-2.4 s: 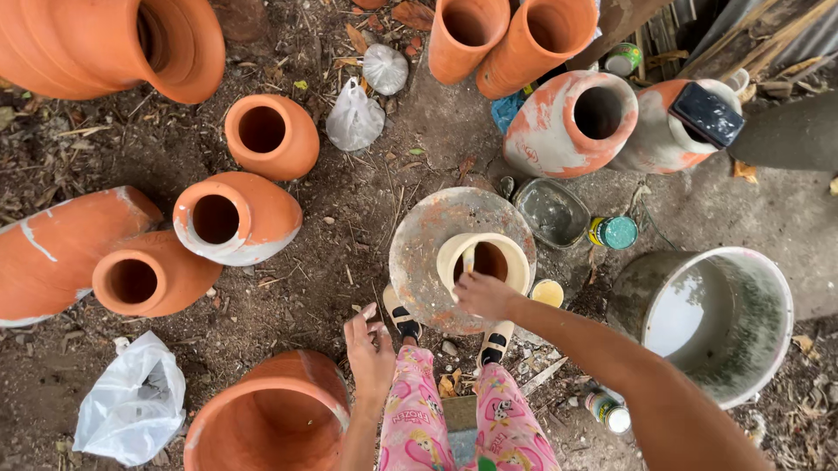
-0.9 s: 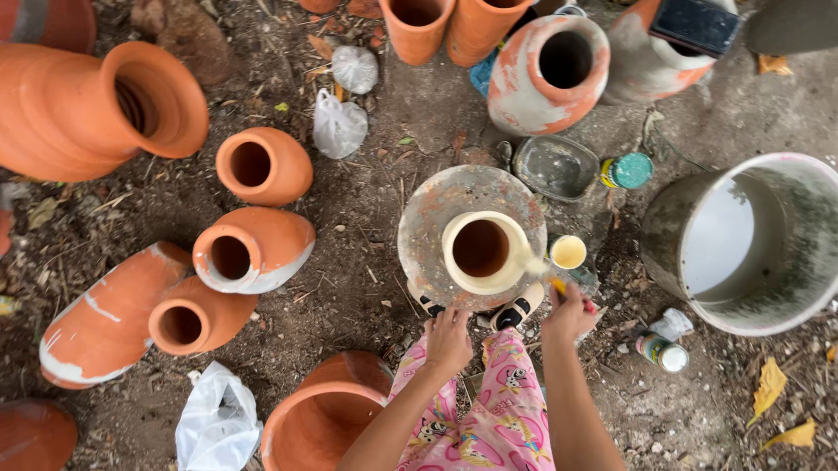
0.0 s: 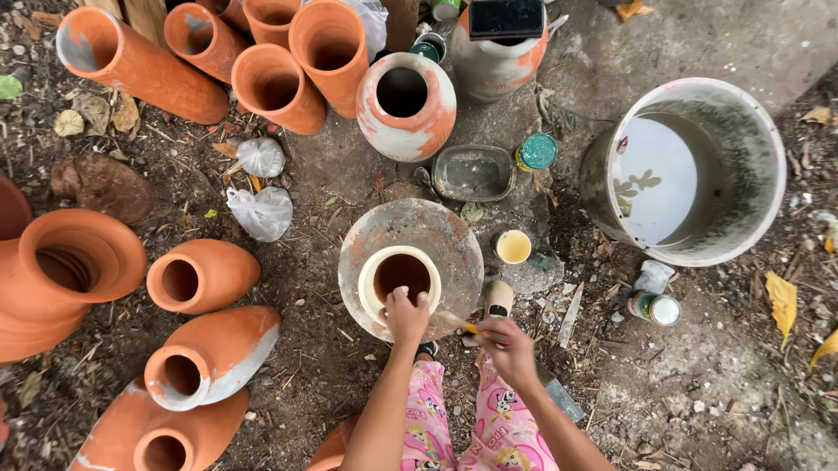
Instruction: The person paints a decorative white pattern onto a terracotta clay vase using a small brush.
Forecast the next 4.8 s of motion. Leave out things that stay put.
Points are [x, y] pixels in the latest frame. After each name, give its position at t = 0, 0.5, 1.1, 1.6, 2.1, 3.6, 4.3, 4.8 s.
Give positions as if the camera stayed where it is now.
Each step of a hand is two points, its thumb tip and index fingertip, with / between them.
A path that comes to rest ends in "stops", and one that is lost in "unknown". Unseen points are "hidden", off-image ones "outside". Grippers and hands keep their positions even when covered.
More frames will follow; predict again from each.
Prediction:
cream-painted cylindrical vase: [401, 283] [380, 288] [369, 292] [384, 329] [435, 367] outside outside outside
paintbrush with yellow and red handle: [470, 327] [592, 299] [549, 314] [498, 313] [546, 338] outside outside outside
left hand: [423, 296]/[405, 289] [420, 289]/[409, 290] [368, 311]/[358, 302] [379, 354]/[375, 344] [443, 405]/[438, 393] outside outside outside
right hand: [477, 340]/[479, 329] [600, 309]/[601, 299] [560, 318]/[561, 313] [510, 309]/[510, 306] [560, 331]/[560, 331] outside outside outside

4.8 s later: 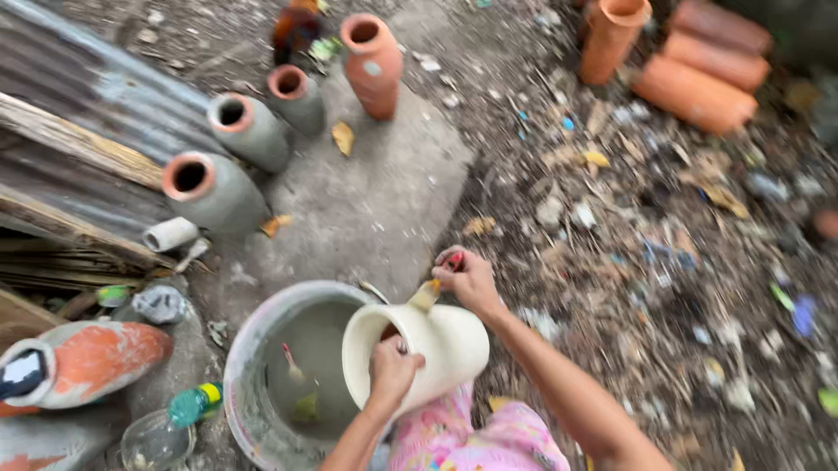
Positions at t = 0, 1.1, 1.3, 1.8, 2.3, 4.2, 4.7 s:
cream-painted cylindrical vase: [416, 353] [336, 117] [342, 127] [361, 128] [352, 103] hidden hidden
paintbrush with yellow and red handle: [433, 284] [420, 100] [446, 110] [473, 126] [463, 122] outside outside
left hand: [421, 359]/[418, 351] [365, 166]/[361, 167] [365, 165]/[363, 168] [379, 156]/[375, 165] [376, 127]/[377, 136] outside unknown
right hand: [437, 271]/[441, 267] [428, 89]/[432, 89] [455, 100]/[459, 98] [480, 121]/[485, 118] [468, 120]/[471, 119] outside outside

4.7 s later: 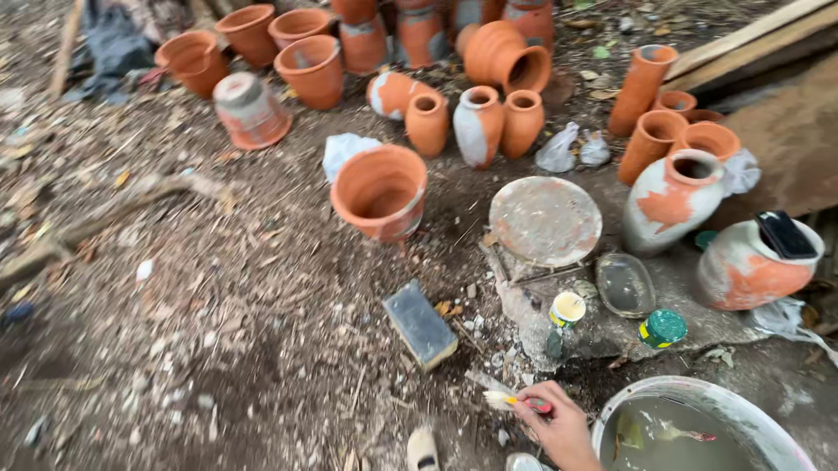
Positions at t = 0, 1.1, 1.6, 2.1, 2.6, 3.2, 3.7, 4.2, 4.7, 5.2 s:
terracotta cylindrical vase with carved leaf pattern: [651, 144] [651, 144] [651, 144] [651, 144] [651, 144] [651, 144] [627, 180] [619, 173] [596, 139] [589, 149]
paintbrush with yellow and red handle: [516, 402] [555, 153] [569, 97] [569, 55] [599, 73] [612, 148] [587, 163] [587, 168] [580, 121] [493, 120]
right hand: [519, 403]/[523, 393] [561, 156]/[564, 153] [566, 95]/[571, 97] [566, 53]/[575, 56] [594, 74]/[599, 76] [610, 148]/[612, 151] [594, 168]/[593, 173] [583, 165]/[584, 170] [571, 117]/[575, 121] [482, 114]/[484, 121]

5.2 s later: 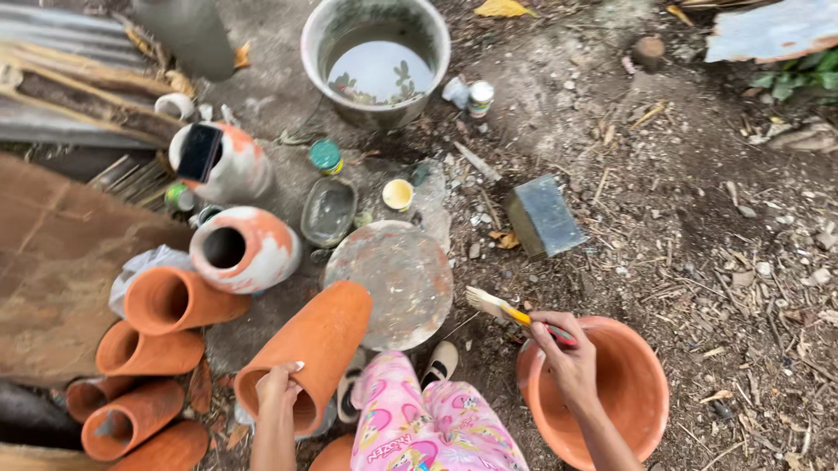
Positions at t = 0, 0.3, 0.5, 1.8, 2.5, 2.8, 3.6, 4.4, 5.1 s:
terracotta cylindrical vase with carved leaf pattern: [306, 356] [391, 324] [400, 329] [368, 309] [406, 277] [416, 275] [410, 270] [387, 290] [382, 291]
paintbrush with yellow and red handle: [516, 315] [545, 275] [556, 246] [391, 184] [384, 182] [383, 183] [398, 177] [366, 240] [427, 259]
left hand: [300, 360]/[291, 359] [388, 317]/[377, 317] [397, 310]/[385, 314] [361, 316]/[360, 319] [396, 272]/[388, 275] [406, 266]/[398, 269] [390, 267]/[389, 274] [354, 318]/[343, 308] [346, 320]/[339, 312]
right hand: [535, 328]/[533, 318] [565, 294]/[560, 281] [576, 258]/[569, 245] [386, 183]/[387, 180] [380, 174]/[382, 175] [379, 178]/[380, 176] [398, 165]/[404, 165] [366, 222]/[361, 221] [428, 255]/[430, 258]

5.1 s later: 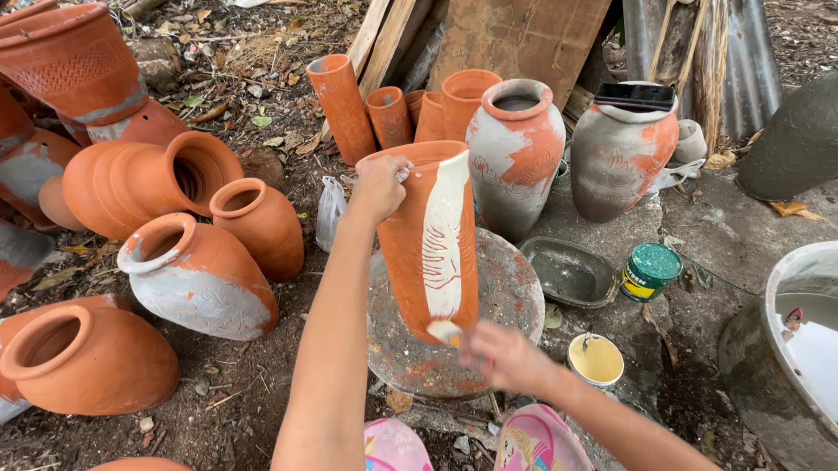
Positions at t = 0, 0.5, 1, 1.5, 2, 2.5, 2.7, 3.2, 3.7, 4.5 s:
paintbrush with yellow and red handle: [466, 343] [468, 349] [476, 285] [482, 239] [480, 230] [478, 228] [462, 317] [457, 295] [456, 289] [477, 250]
left hand: [395, 177]/[409, 170] [384, 187]/[398, 177] [371, 192]/[387, 177] [380, 191]/[398, 178] [389, 188]/[403, 174] [396, 188]/[413, 175] stops
right hand: [474, 352]/[465, 345] [485, 364]/[472, 361] [490, 305]/[490, 295] [493, 267]/[495, 257] [487, 265]/[487, 256] [481, 261]/[483, 251] [479, 334]/[464, 333] [475, 317]/[461, 316] [465, 299]/[465, 288] [482, 282]/[479, 275]

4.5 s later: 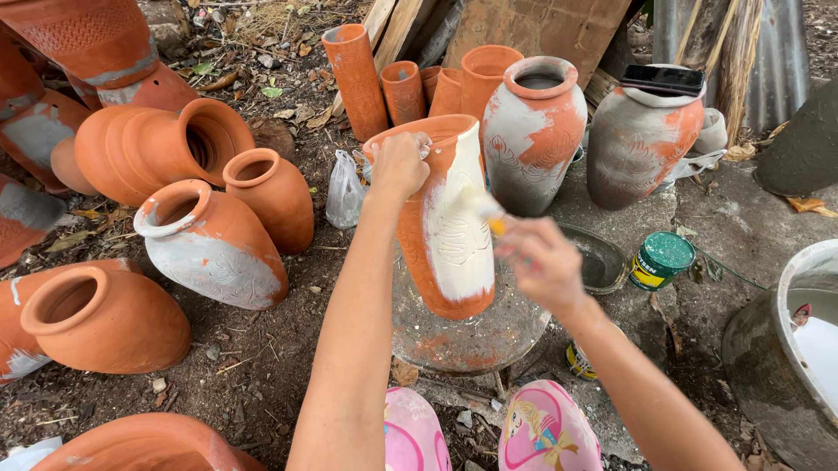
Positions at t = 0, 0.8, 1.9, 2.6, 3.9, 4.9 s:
terracotta cylindrical vase with carved leaf pattern: [437, 217] [437, 218] [426, 223] [427, 221] [438, 222] [446, 241]
paintbrush with yellow and red handle: [496, 226] [497, 284] [494, 225] [481, 279] [482, 321] [631, 356]
left hand: [417, 155]/[429, 148] [400, 154]/[413, 144] [365, 171]/[383, 156] [369, 169]/[388, 158] [396, 153]/[413, 143] [447, 303]/[441, 291]
right hand: [500, 260]/[497, 253] [505, 295]/[507, 285] [498, 252]/[503, 239] [495, 284]/[498, 270] [495, 325]/[489, 317] [632, 343]/[643, 350]

